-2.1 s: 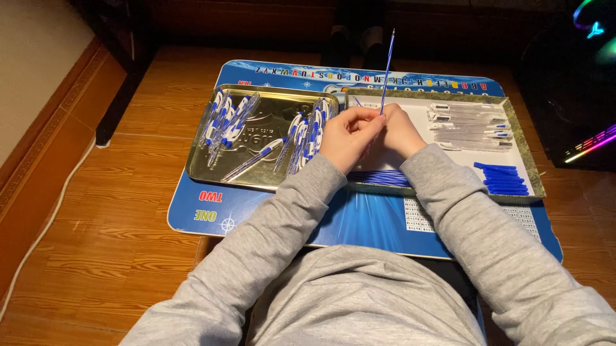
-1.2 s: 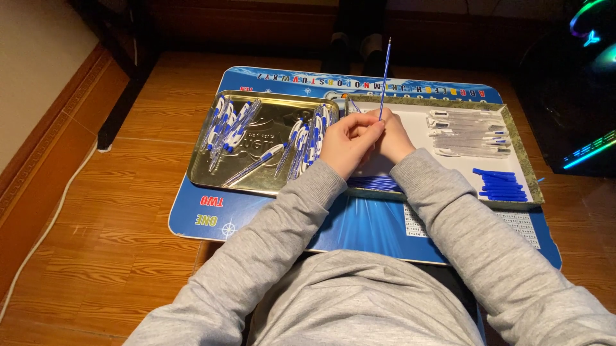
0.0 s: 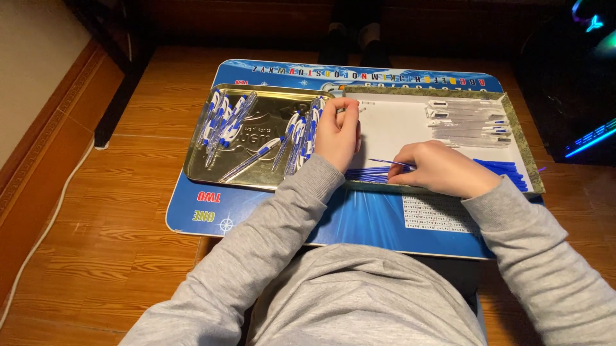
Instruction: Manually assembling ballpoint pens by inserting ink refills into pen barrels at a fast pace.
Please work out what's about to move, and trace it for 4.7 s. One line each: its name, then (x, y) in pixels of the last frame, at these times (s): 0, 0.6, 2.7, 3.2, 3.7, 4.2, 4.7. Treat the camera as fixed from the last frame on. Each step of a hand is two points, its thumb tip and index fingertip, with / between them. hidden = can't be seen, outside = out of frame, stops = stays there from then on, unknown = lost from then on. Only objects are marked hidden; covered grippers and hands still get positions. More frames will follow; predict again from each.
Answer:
blue ink refill: (402, 164) (406, 155) hidden hidden hidden (415, 122) (453, 99)
clear pen barrel with white clip: hidden hidden (298, 93) (300, 93) (324, 95) (370, 103) (383, 123)
blue pen plunger: hidden hidden (293, 48) (295, 48) (317, 45) (340, 64) (388, 72)
left hand: (351, 105)/(355, 105) (327, 112)/(322, 102) (289, 65)/(288, 44) (293, 64)/(300, 51) (320, 75)/(326, 59) (359, 88)/(354, 76) (396, 112)/(389, 97)
right hand: (395, 183)/(395, 177) (392, 168)/(392, 167) unknown

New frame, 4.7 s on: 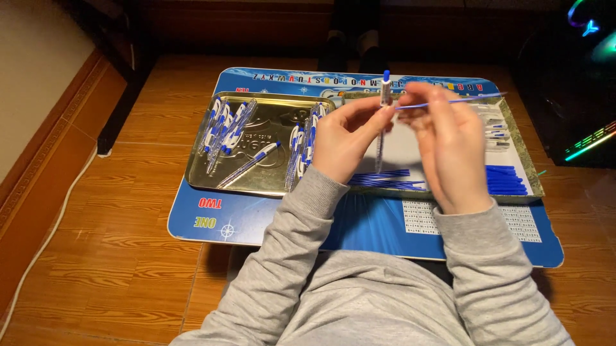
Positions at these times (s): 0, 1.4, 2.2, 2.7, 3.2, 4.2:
blue ink refill: (450, 101) (516, 160) (533, 178) (503, 165) (469, 114) (498, 135)
clear pen barrel with white clip: (382, 125) (374, 137) (369, 144) (395, 147) (423, 115) hidden
blue pen plunger: (387, 75) (495, 154) (501, 181) hidden hidden hidden
blue ink refill: hidden hidden hidden hidden (415, 118) (401, 95)
left hand: (395, 114)/(388, 100) (370, 126)/(392, 130) (370, 127)/(383, 115) (374, 136)/(371, 110) (379, 136)/(385, 128) (369, 128)/(379, 124)
right hand: (437, 91)/(411, 85) (498, 167)/(507, 145) (517, 192)/(512, 186) (472, 166)/(461, 166) (434, 119)/(424, 106) (486, 138)/(486, 124)

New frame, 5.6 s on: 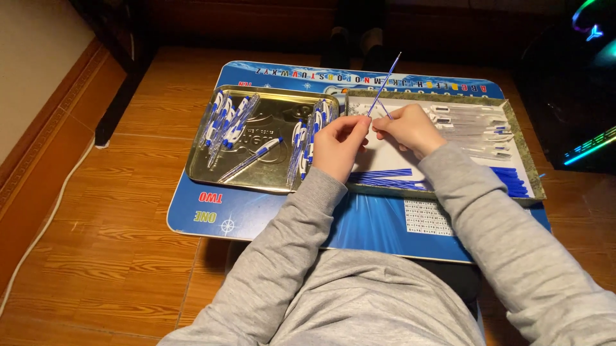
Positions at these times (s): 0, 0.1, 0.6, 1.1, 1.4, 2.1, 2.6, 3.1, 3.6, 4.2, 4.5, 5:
blue ink refill: (388, 113) (386, 114) (367, 106) (365, 106) (377, 120) (412, 158) (405, 166) (415, 160) (424, 153) stops
blue ink refill: (384, 85) (384, 84) (385, 85) (385, 85) (384, 84) (387, 175) (383, 177) hidden hidden hidden hidden hidden
left hand: (367, 122)/(367, 121) (367, 123)/(367, 121) (366, 123)/(366, 121) (366, 123)/(366, 121) (365, 122)/(366, 121) (348, 115)/(353, 113) (349, 118)/(360, 119) (331, 117)/(333, 111) (310, 132)/(299, 118) (300, 132)/(294, 121) (295, 130)/(296, 118) (297, 128)/(294, 111)
right hand: (375, 124)/(377, 135) (372, 123)/(375, 132) (358, 115)/(369, 130) (356, 111)/(358, 121) (365, 113)/(362, 118) (400, 173)/(400, 167) (394, 185)/(394, 178) (403, 171)/(399, 167) (410, 158)/(399, 154) (410, 155)/(400, 154) (407, 159)/(396, 157) (408, 158)/(395, 157)

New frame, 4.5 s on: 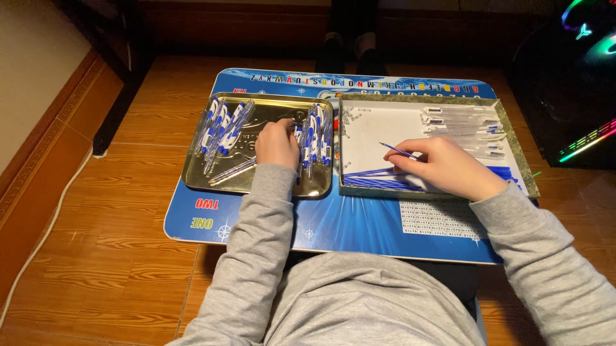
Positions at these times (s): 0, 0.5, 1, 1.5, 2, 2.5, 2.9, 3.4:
blue ink refill: (412, 157) (412, 157) (397, 123) (404, 113) (417, 118) (424, 100) (450, 65) (464, 41)
clear pen barrel with white clip: hidden hidden (371, 103) (371, 115) (377, 122) (380, 131) (371, 138) (373, 148)
blue pen plunger: hidden hidden (356, 63) (355, 72) (346, 88) (356, 90) (370, 87) (419, 82)
left hand: (290, 135)/(291, 124) (292, 133)/(289, 117) (355, 84)/(357, 65) (365, 90)/(367, 79) (368, 100)/(362, 99) (375, 108)/(372, 102) (379, 109)/(383, 114) (390, 133)/(400, 125)
right hand: (399, 161)/(388, 159) (400, 160)/(388, 160) (383, 128)/(375, 108) (390, 120)/(375, 139) (391, 111)/(376, 111) (402, 96)/(382, 105) (427, 76)/(410, 61) (436, 70)/(429, 66)

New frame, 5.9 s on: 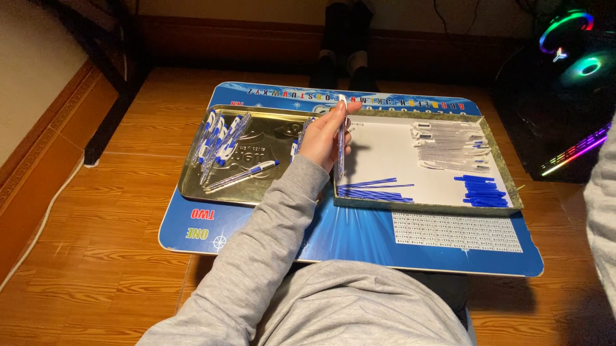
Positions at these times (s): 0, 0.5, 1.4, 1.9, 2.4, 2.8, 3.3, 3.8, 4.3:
blue ink refill: hidden hidden (460, 44) (471, 98) (458, 143) (455, 140) (446, 140) (441, 64) (376, 130)
clear pen barrel with white clip: (342, 136) (344, 142) (407, 69) (458, 102) (453, 147) hidden hidden hidden hidden
blue ink refill: hidden hidden (384, 102) (376, 85) (372, 79) (377, 81) (378, 78) (390, 94) (371, 82)
left hand: (342, 102)/(358, 104) (343, 108)/(347, 99) (360, 127)/(370, 124) (355, 122)/(364, 117) (352, 118)/(361, 112) (352, 119)/(362, 113) (352, 118)/(361, 112) (360, 125)/(364, 120) (350, 118)/(351, 116)

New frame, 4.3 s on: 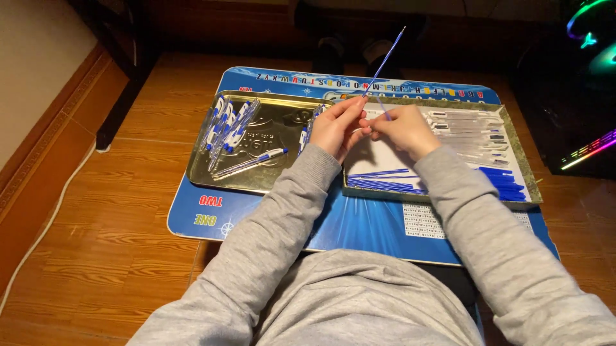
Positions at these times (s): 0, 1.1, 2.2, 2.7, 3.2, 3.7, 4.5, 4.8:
blue ink refill: (387, 114) (358, 97) (413, 68) (393, 166) (384, 169) (383, 168) (385, 166) (388, 164)
blue ink refill: (384, 62) (387, 62) (395, 58) (376, 175) (370, 176) hidden hidden hidden
left hand: (361, 101)/(362, 99) (362, 100)/(364, 98) (378, 113)/(379, 111) (346, 93)/(351, 91) (348, 95)/(356, 95) (349, 96)/(357, 96) (319, 117)/(315, 115) (318, 122)/(315, 118)
right hand: (375, 124)/(372, 125) (363, 116)/(355, 118) (391, 75)/(386, 72) (389, 179)/(389, 177) (377, 184)/(378, 182) (375, 181)/(376, 179) (381, 179)/(381, 177) (379, 174)/(380, 174)

